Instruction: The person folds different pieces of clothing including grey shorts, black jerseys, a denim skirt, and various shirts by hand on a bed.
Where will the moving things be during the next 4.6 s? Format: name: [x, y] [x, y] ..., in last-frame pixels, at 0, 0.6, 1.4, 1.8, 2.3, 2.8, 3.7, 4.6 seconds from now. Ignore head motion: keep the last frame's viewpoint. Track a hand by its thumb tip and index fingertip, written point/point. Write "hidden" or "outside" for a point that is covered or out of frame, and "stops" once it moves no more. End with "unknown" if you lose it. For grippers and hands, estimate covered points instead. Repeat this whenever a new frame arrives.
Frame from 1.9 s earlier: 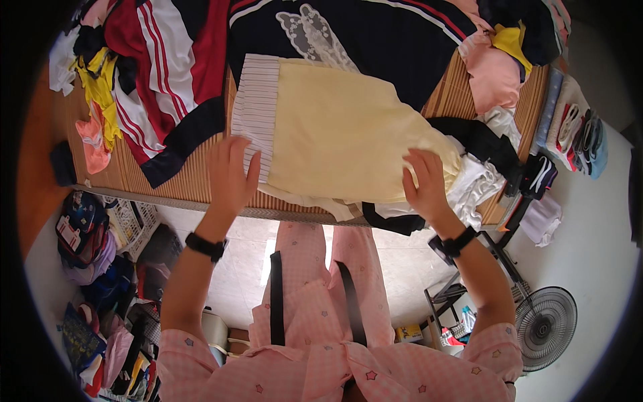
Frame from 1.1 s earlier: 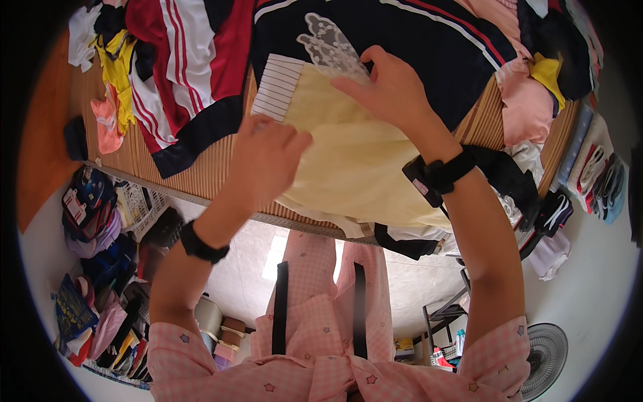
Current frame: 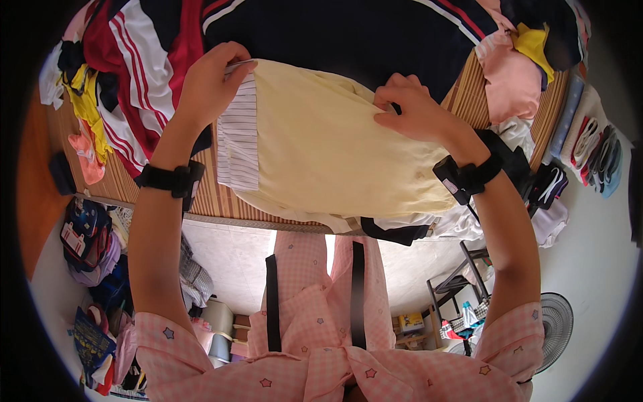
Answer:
pale yellow pants with striped waistband: [332, 143] [322, 142] [342, 154] [325, 161] [333, 161] [355, 165] [354, 163] [325, 158]
left hand: [250, 65]/[243, 60] [222, 132]/[219, 136] [273, 84]/[289, 70] [233, 126]/[239, 118] [251, 134]/[252, 113] [373, 171]/[384, 136] [370, 184]/[379, 127] [317, 176]/[315, 145]
right hand: [383, 113]/[382, 108] [363, 104]/[366, 91] [384, 112]/[377, 103] [373, 138]/[373, 135] [374, 134]/[368, 126] [463, 173]/[473, 166] [444, 189]/[439, 174] [368, 177]/[383, 150]

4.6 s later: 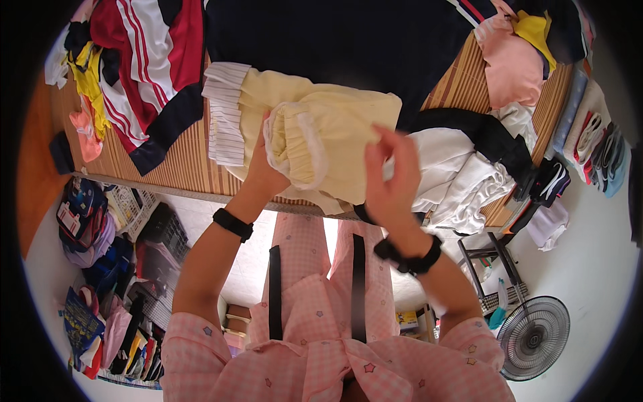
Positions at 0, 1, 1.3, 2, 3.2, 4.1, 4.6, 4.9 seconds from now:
pale yellow pants with striped waistband: [316, 131] [298, 132] [298, 134] [293, 127] [293, 131] [382, 151] [382, 148] [382, 144]
left hand: [310, 152]/[309, 120] [325, 145]/[307, 135] [346, 138]/[344, 102] [238, 68]/[204, 82] [244, 102]/[217, 97] [372, 161]/[356, 144] [353, 156]/[353, 126] [352, 154]/[355, 128]
right hand: [359, 149]/[375, 121] [368, 109]/[384, 118] [368, 108]/[384, 116] [305, 142]/[305, 111] [303, 137]/[303, 106] [395, 129]/[370, 133] [385, 122]/[384, 131] [392, 147]/[403, 125]

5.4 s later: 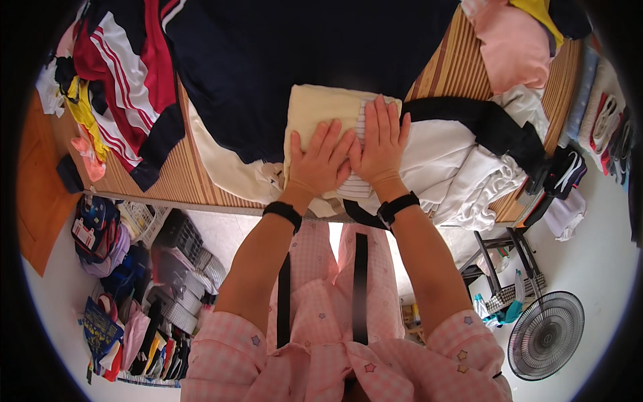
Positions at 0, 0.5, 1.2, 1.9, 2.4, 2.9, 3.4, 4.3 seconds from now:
pale yellow pants with striped waistband: [342, 136] [339, 142] [336, 159] [604, 269] hidden hidden hidden hidden
left hand: [347, 161]/[349, 134] [350, 185]/[340, 142] [305, 121]/[303, 101] [611, 169]/[587, 185] unknown
right hand: [353, 138]/[366, 104] [356, 137]/[381, 105] [361, 137]/[345, 130] [604, 251]/[600, 225] unknown

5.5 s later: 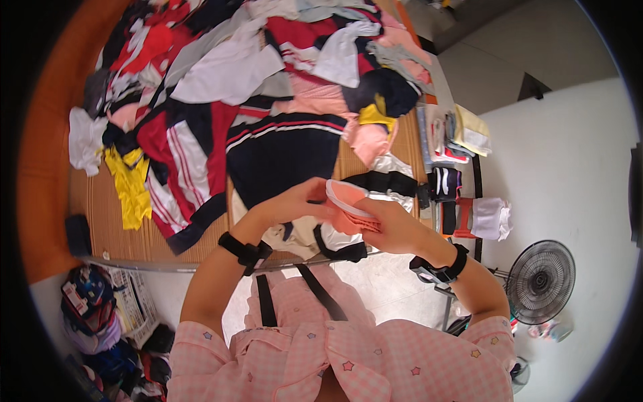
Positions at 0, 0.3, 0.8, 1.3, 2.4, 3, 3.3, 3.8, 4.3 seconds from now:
coral shorts with white trim: [350, 208] [454, 231] [482, 231] [488, 239] [372, 170] [335, 216] [339, 202] [333, 207] [349, 203]
left hand: [333, 216]/[336, 188] [407, 236]/[400, 225] [448, 243]/[450, 232] [448, 240]/[453, 230] [340, 193]/[346, 185] [317, 249]/[316, 245] [319, 213]/[312, 208] [311, 217]/[298, 222] [324, 212]/[316, 215]
right hand: [365, 233]/[353, 205] [436, 231]/[435, 205] [456, 218]/[453, 211] [462, 238]/[461, 221] [378, 204]/[380, 190] [345, 253]/[343, 244] [341, 211]/[348, 203] [339, 213]/[342, 221] [355, 206]/[351, 204]

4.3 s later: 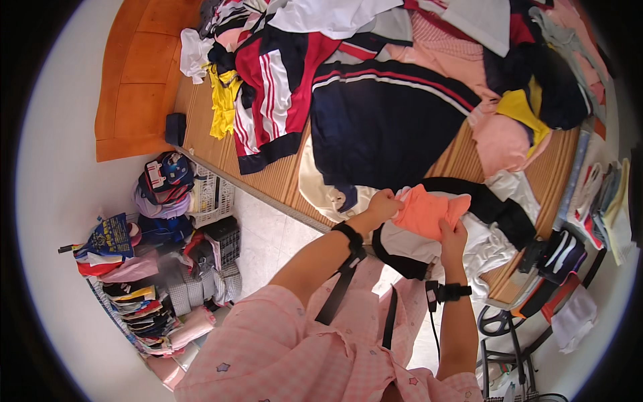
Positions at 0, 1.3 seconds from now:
left hand: [403, 203]/[395, 201] [511, 178]/[506, 175]
right hand: [441, 218]/[440, 212] [564, 206]/[572, 204]

